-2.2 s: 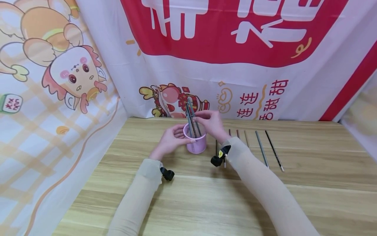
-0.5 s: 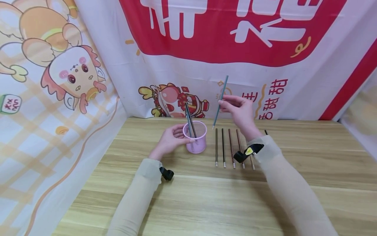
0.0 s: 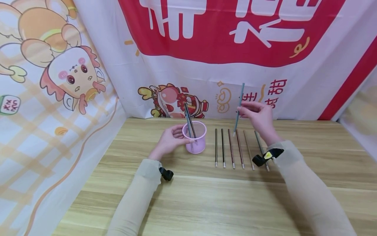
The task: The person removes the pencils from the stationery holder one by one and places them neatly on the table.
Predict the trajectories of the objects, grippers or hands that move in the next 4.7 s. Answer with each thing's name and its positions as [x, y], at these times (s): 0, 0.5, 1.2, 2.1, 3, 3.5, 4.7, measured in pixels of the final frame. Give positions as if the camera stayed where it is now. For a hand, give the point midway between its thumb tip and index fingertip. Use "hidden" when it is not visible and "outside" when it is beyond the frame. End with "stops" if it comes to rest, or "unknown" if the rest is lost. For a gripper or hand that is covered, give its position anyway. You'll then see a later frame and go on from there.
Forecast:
teal pencil: [239, 109] [257, 116] [279, 133] [286, 149] stops
right hand: [236, 105] [254, 111] [275, 126] [279, 142] [278, 142] [282, 130] [232, 117]

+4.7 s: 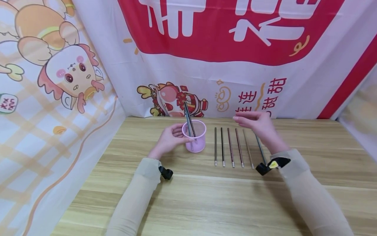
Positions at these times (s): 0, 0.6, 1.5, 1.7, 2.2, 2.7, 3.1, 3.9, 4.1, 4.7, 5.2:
black striped pencil: [190, 119] [190, 119] [190, 119] [190, 119] [192, 118] [197, 112] [202, 105] [224, 102] [233, 106] [261, 117] [285, 129]
right hand: [232, 116] [200, 115] [187, 118] [186, 119] [188, 116] [194, 108] [199, 101] [221, 97] [230, 99] [257, 110] [279, 121]

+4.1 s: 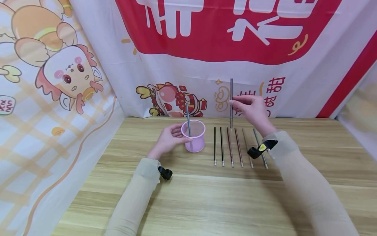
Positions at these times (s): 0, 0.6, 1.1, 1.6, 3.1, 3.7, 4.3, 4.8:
black striped pencil: [232, 106] [260, 117] [284, 129] [296, 140] [296, 147] stops
right hand: [228, 99] [256, 109] [278, 120] [289, 131] [288, 138] [292, 132] [279, 120] [248, 116]

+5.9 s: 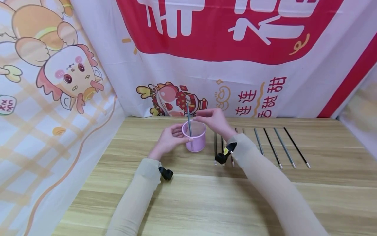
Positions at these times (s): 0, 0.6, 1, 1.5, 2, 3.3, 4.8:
gray-teal pencil: [189, 120] [189, 120] [190, 120] [193, 118] [196, 113] [237, 108] [300, 125]
right hand: [192, 116] [187, 119] [187, 119] [190, 115] [194, 107] [236, 100] [293, 115]

